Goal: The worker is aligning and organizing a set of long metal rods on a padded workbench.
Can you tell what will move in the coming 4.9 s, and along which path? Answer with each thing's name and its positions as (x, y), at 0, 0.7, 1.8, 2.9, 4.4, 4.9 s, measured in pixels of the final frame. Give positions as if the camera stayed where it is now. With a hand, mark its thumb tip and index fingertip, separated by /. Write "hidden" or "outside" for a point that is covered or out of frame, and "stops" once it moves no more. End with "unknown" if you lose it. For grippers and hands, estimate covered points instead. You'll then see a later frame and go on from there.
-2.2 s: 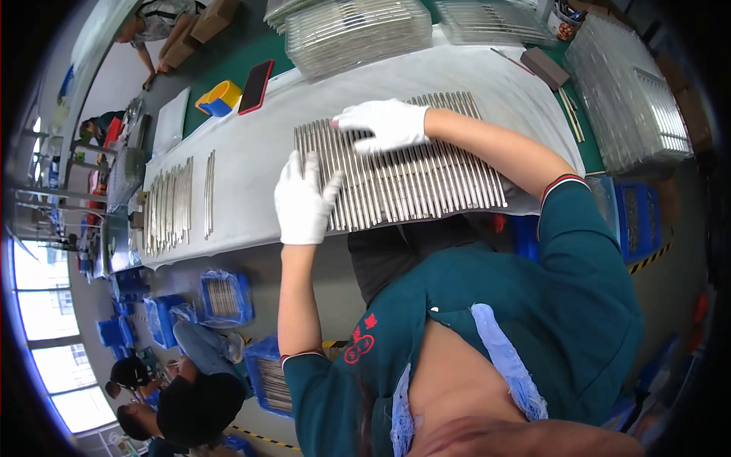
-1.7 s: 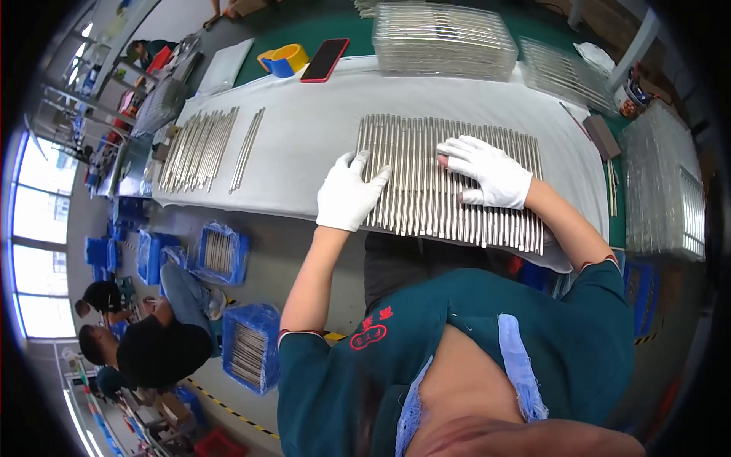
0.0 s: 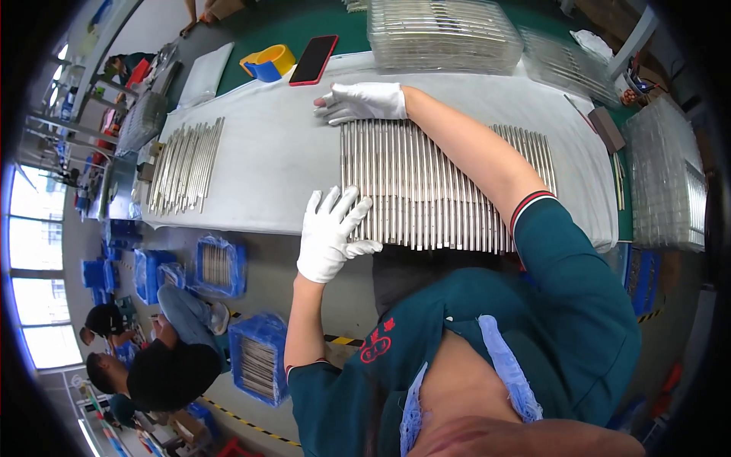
left hand: (379, 250)/(365, 198) (466, 256)/(466, 201) (514, 268)/(525, 224) (403, 188)/(385, 145) (417, 224)/(424, 197) (531, 252)/(530, 254)
right hand: (331, 83)/(318, 103) (440, 56)/(417, 74) (499, 80)/(467, 91) (441, 207)/(414, 159) (481, 190)/(468, 151) (535, 234)/(532, 193)

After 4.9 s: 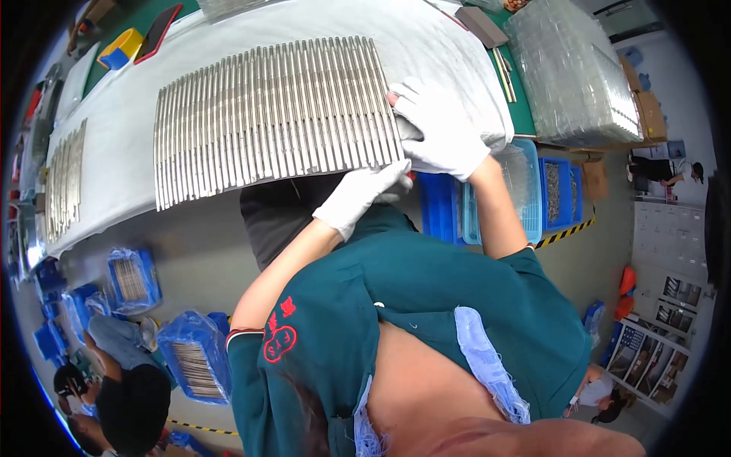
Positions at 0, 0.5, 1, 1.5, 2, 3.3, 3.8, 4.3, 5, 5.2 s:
left hand: (404, 162)/(408, 168) (400, 161)/(401, 166) (397, 163)/(398, 171) (401, 164)/(401, 173) (399, 169)/(402, 167) (369, 158)/(376, 170) (361, 155)/(370, 166) (359, 160)/(366, 166) (357, 160)/(359, 160) (360, 158)/(361, 159)
right hand: (406, 143)/(391, 98) (401, 146)/(393, 98) (392, 148)/(390, 102) (392, 148)/(389, 102) (394, 149)/(383, 106) (358, 103)/(346, 69) (358, 105)/(345, 72) (359, 105)/(343, 78) stops

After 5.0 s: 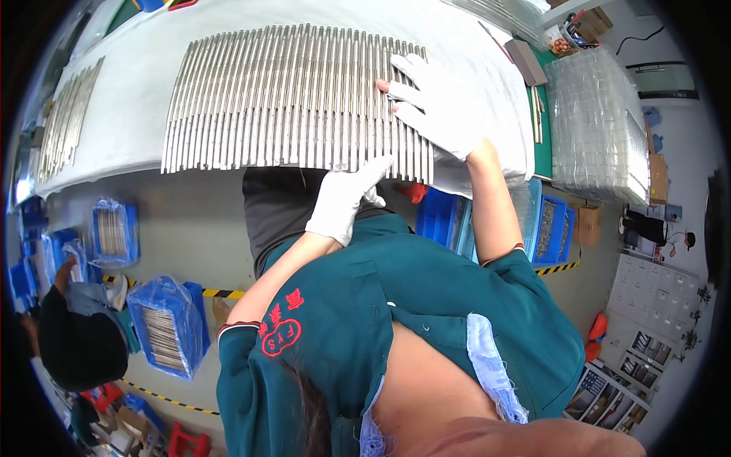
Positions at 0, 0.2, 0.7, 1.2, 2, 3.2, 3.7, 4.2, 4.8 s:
left hand: (381, 163)/(381, 163) (384, 162)/(384, 162) (371, 158)/(371, 163) (363, 158)/(368, 159) (355, 154)/(356, 167) (340, 153)/(342, 167) (327, 149)/(329, 163) (317, 144)/(322, 160) (311, 145)/(316, 161)
right hand: (398, 106)/(385, 82) (399, 105)/(385, 82) (399, 105)/(386, 82) (401, 105)/(387, 82) (387, 94)/(376, 54) (341, 92)/(327, 55) (343, 91)/(323, 58) (344, 92)/(323, 60) (329, 82)/(308, 43)

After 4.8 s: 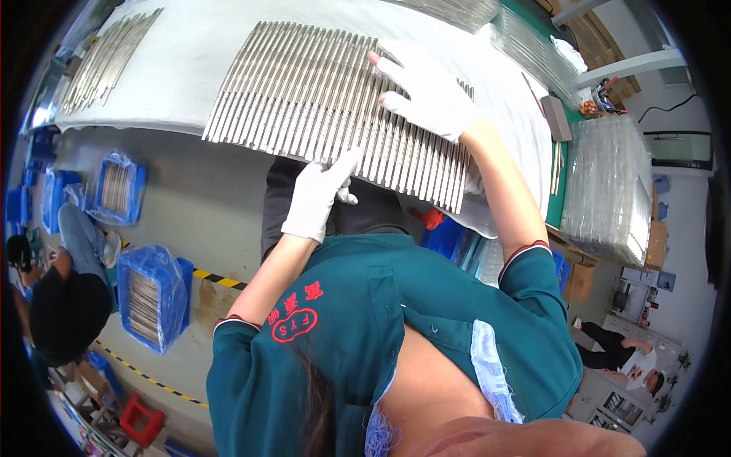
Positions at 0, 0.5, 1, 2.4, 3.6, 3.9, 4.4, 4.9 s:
gray sanding sponge block: (556, 118) (556, 118) (556, 118) (556, 118) (558, 117) (558, 115) (562, 115) (579, 102)
single long metal rod: hidden hidden hidden hidden (335, 93) (334, 93) (335, 111) (337, 112)
left hand: (352, 153)/(351, 169) (352, 159)/(351, 172) (341, 156)/(344, 167) (346, 146)/(345, 165) (319, 165)/(322, 171) (318, 155)/(319, 165) (321, 186)/(315, 184) (327, 196)/(332, 180)
right hand: (383, 98)/(371, 56) (362, 103)/(351, 63) (361, 105)/(352, 66) (378, 100)/(362, 71) (546, 142)/(562, 130) (549, 135)/(568, 125) (559, 130)/(572, 125) (571, 117)/(584, 104)

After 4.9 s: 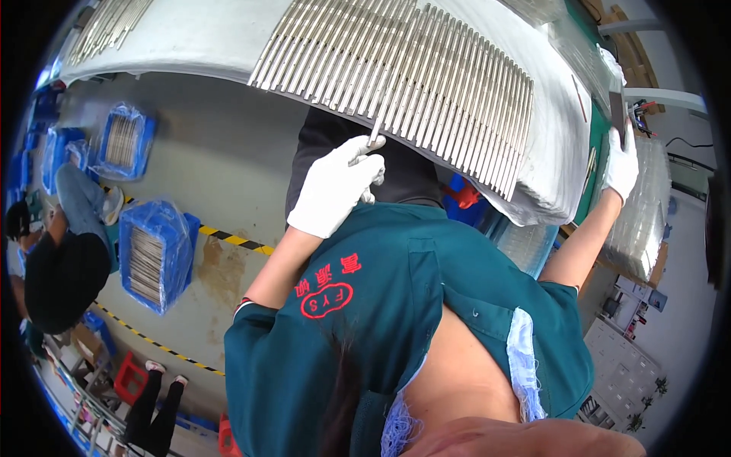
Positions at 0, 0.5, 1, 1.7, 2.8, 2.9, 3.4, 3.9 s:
gray sanding sponge block: (618, 114) (475, 92) (410, 92) (401, 83) (393, 82) (417, 77) (456, 81) (406, 66)
left hand: (376, 162)/(380, 146) (375, 155)/(374, 148) (378, 156)/(376, 156) (390, 166)/(389, 162) (386, 158)/(391, 171) (385, 165)/(390, 176) stops
right hand: (609, 127)/(622, 117) (486, 121)/(489, 74) (419, 146)/(410, 94) (417, 143)/(391, 107) (412, 143)/(392, 108) (427, 135)/(407, 101) (455, 137)/(443, 97) (424, 123)/(404, 93)

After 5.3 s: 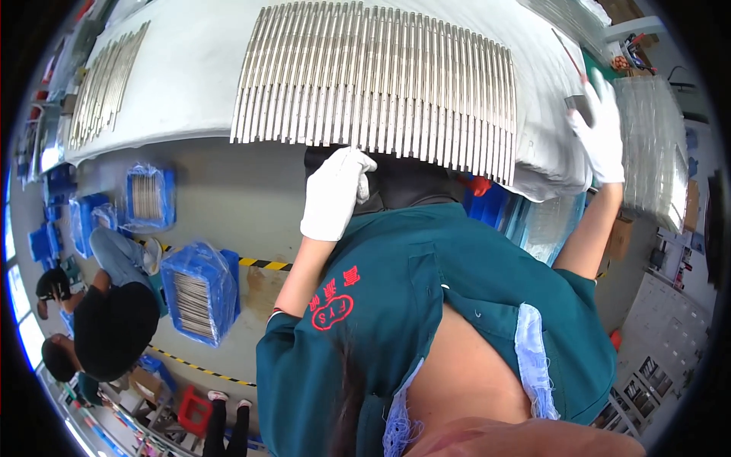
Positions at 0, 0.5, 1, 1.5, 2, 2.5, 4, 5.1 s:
left hand: (355, 160)/(367, 171) (346, 156)/(363, 170) (354, 155)/(357, 155) (345, 151)/(352, 150) (345, 136)/(354, 137) (338, 130)/(346, 133) (314, 124)/(323, 131) (310, 128)/(316, 132)
right hand: (561, 108)/(573, 73) (378, 65)/(357, 28) (375, 64)/(353, 29) (372, 68)/(350, 32) (372, 69)/(349, 37) (378, 68)/(350, 40) stops

